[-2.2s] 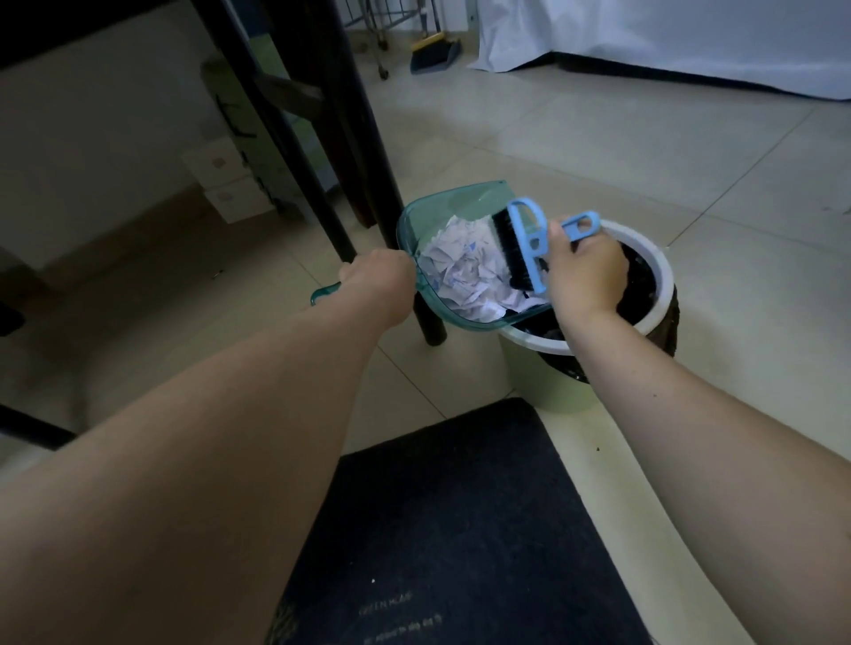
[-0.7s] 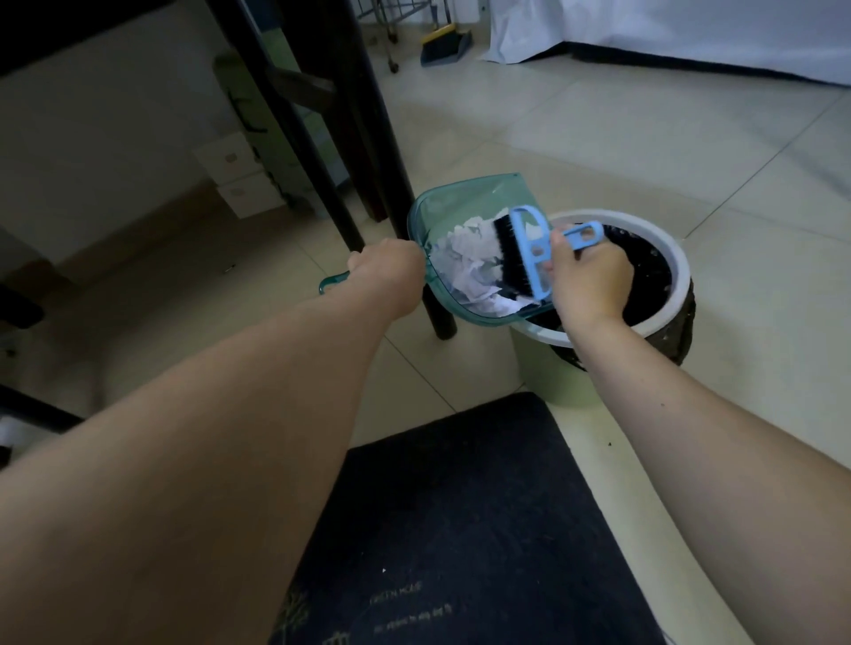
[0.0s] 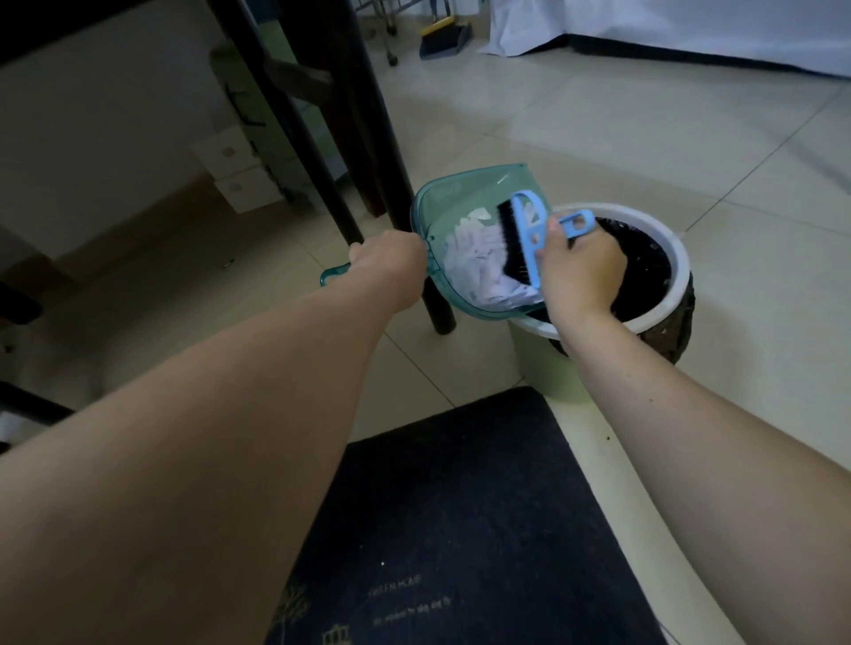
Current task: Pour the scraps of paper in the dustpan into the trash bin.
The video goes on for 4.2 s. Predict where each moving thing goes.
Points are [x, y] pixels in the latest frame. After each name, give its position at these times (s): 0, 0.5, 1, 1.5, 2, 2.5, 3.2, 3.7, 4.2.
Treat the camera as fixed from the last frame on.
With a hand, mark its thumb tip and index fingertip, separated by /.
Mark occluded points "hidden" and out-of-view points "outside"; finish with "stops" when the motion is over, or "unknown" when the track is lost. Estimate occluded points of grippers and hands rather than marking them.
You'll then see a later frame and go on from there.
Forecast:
teal translucent dustpan: [479, 239] [474, 239] [473, 238] [475, 235] [486, 233] [481, 233] [530, 201] [531, 209] [531, 208]
small blue hand brush: [535, 235] [552, 207] [602, 209] [608, 224] [546, 247] [585, 219] [614, 259] [643, 256] [615, 251]
pile of white paper scraps: [481, 263] [503, 270] [510, 271] [498, 264] hidden hidden hidden hidden hidden
left hand: [407, 269]/[409, 266] [405, 265]/[409, 264] [401, 265]/[402, 260] [403, 264]/[404, 255] [412, 257]/[415, 254] [406, 258]/[406, 246] [424, 210]/[441, 149] [422, 218]/[442, 164] [416, 221]/[437, 171]
right hand: [552, 214]/[546, 243] [584, 188]/[560, 213] [635, 189]/[612, 209] [640, 205]/[613, 234] [567, 222]/[554, 252] [626, 202]/[599, 227] [647, 236]/[623, 262] [669, 237]/[646, 260] [664, 222]/[644, 244]

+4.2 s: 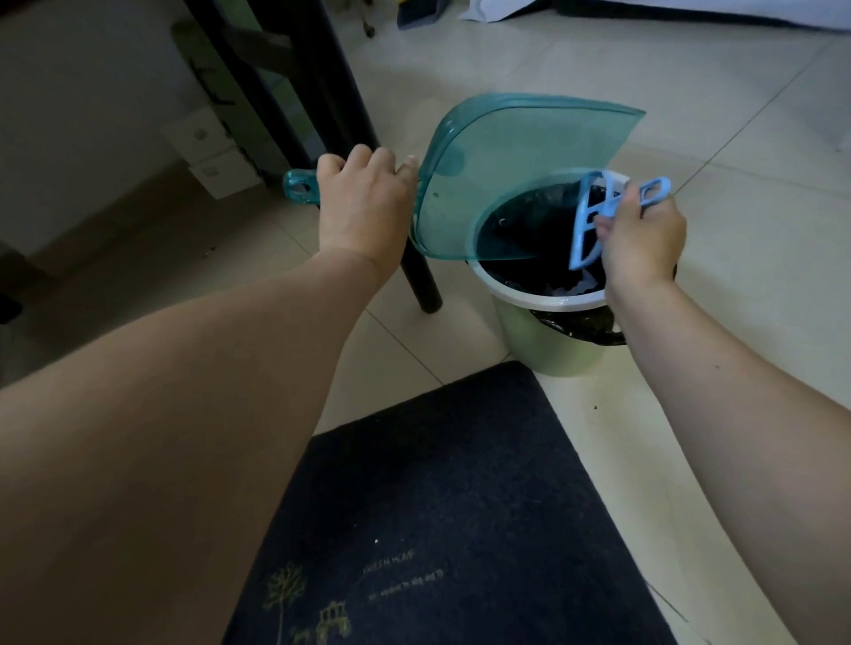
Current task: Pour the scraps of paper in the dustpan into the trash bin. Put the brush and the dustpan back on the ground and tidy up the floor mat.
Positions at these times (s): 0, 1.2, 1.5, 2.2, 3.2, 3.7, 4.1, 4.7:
teal translucent dustpan: [505, 173] [456, 214] [460, 243] [672, 355] [673, 431] [666, 428] [663, 429] [661, 420]
small blue hand brush: [594, 215] [461, 234] [497, 243] [733, 357] [709, 434] [700, 434] [696, 433] [701, 427]
left hand: [385, 191]/[405, 137] [488, 283]/[502, 289] [541, 351]/[570, 363] [670, 590]/[626, 551] [661, 504]/[659, 495] [654, 506]/[653, 498] [648, 508]/[646, 498] [455, 525]/[436, 499]
right hand: [644, 182]/[624, 206] [509, 178]/[528, 211] [577, 368]/[634, 353] outside [831, 550]/[831, 559] [808, 540]/[800, 533] [786, 531]/[784, 515] [610, 469]/[635, 445]

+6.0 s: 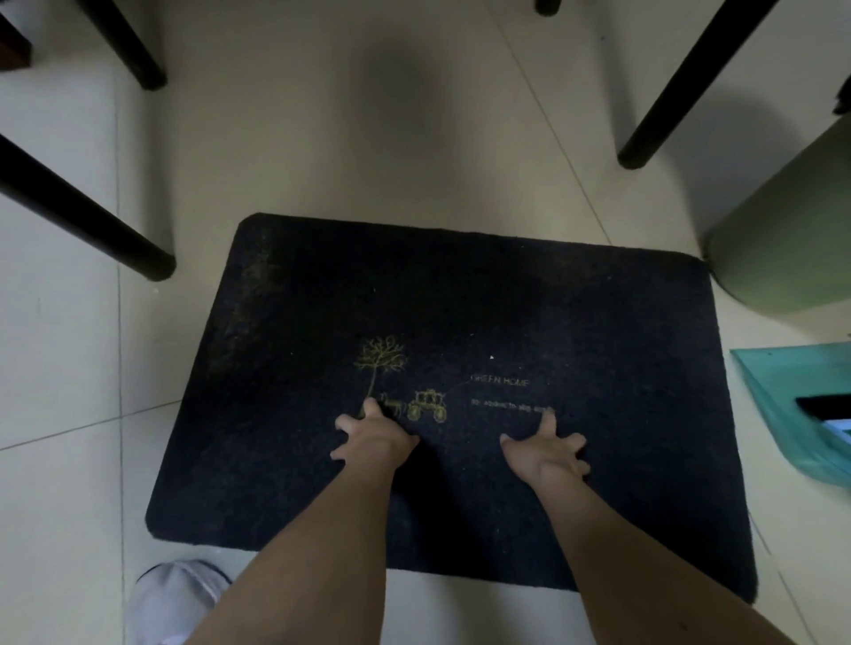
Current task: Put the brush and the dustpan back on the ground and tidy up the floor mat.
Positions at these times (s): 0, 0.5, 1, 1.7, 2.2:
dark floor mat with gold print: [459, 388] [437, 365] [440, 342] stops
left hand: [419, 435]/[369, 398] [417, 414]/[355, 390] [415, 391]/[356, 369] [419, 392]/[356, 370] [397, 395]/[349, 376]
right hand: [504, 432]/[553, 404] [483, 376]/[526, 343] [480, 362]/[525, 328] [484, 364]/[526, 328] [493, 359]/[529, 326]

